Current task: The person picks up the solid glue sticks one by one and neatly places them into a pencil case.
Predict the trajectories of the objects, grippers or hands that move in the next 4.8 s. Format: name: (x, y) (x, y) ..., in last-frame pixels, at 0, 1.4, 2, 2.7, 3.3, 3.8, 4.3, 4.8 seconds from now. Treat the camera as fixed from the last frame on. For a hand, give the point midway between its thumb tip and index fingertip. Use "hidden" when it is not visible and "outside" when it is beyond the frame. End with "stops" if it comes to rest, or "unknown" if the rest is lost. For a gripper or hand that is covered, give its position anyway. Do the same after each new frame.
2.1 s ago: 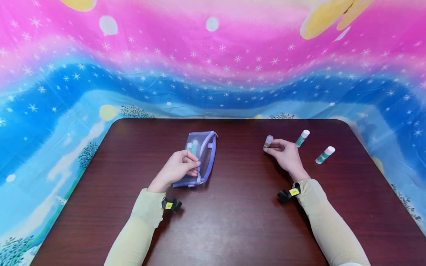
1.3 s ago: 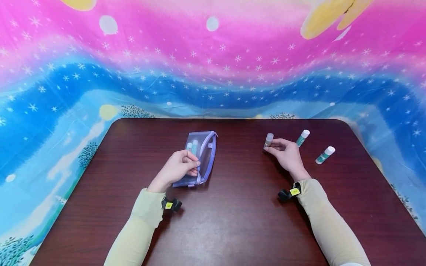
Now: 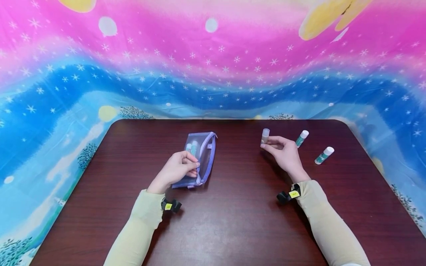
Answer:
glue stick with translucent gray cap: (265, 138) (253, 142) (245, 141) (238, 142) (230, 143) (225, 144) (223, 147) (218, 150)
right hand: (266, 142) (255, 145) (247, 145) (239, 145) (232, 146) (228, 147) (225, 149) (221, 153)

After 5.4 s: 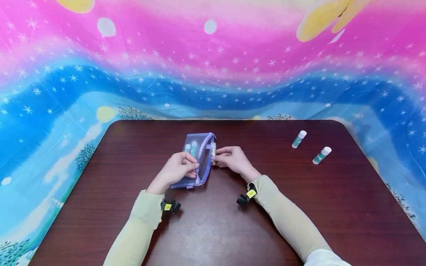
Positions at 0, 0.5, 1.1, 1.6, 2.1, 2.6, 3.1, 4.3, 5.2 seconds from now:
right hand: (215, 156) (213, 154) (214, 152) (217, 151) (225, 149) (235, 146) (252, 142) (277, 133) (298, 131)

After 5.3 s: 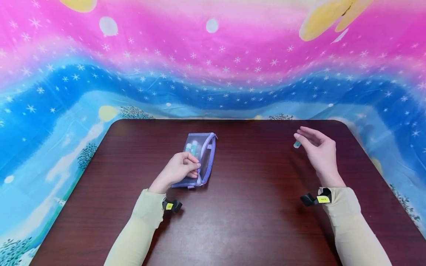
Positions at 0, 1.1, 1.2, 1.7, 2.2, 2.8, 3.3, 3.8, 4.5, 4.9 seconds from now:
green glue stick with white cap: (324, 156) (324, 156) (324, 156) (324, 156) (324, 156) (324, 156) (324, 156) (323, 155) (321, 153) (317, 150)
right hand: (301, 131) (327, 131) (329, 132) (334, 136) (332, 142) (324, 153) (323, 156) (323, 156) (322, 153) (318, 151)

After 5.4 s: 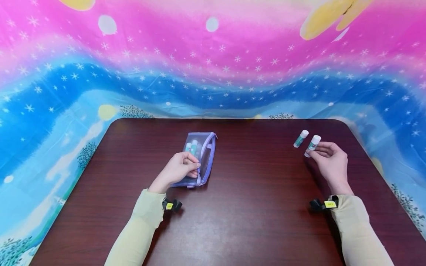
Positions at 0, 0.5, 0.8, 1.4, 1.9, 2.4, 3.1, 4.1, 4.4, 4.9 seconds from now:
green glue stick with white cap: (312, 146) (299, 144) (290, 141) (271, 141) (256, 142) (236, 147) (222, 150) (205, 155) stops
right hand: (315, 148) (303, 145) (293, 142) (274, 141) (259, 143) (239, 147) (225, 150) (214, 153) (213, 153) (216, 151)

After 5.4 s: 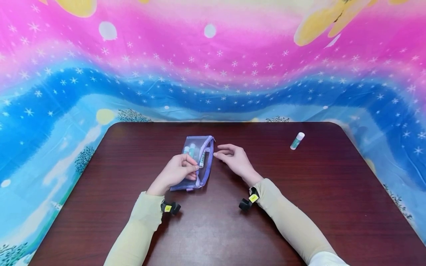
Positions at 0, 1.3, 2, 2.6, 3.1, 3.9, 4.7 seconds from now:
right hand: (218, 150) (239, 144) (250, 141) (264, 139) (275, 141) (290, 144) (302, 145)

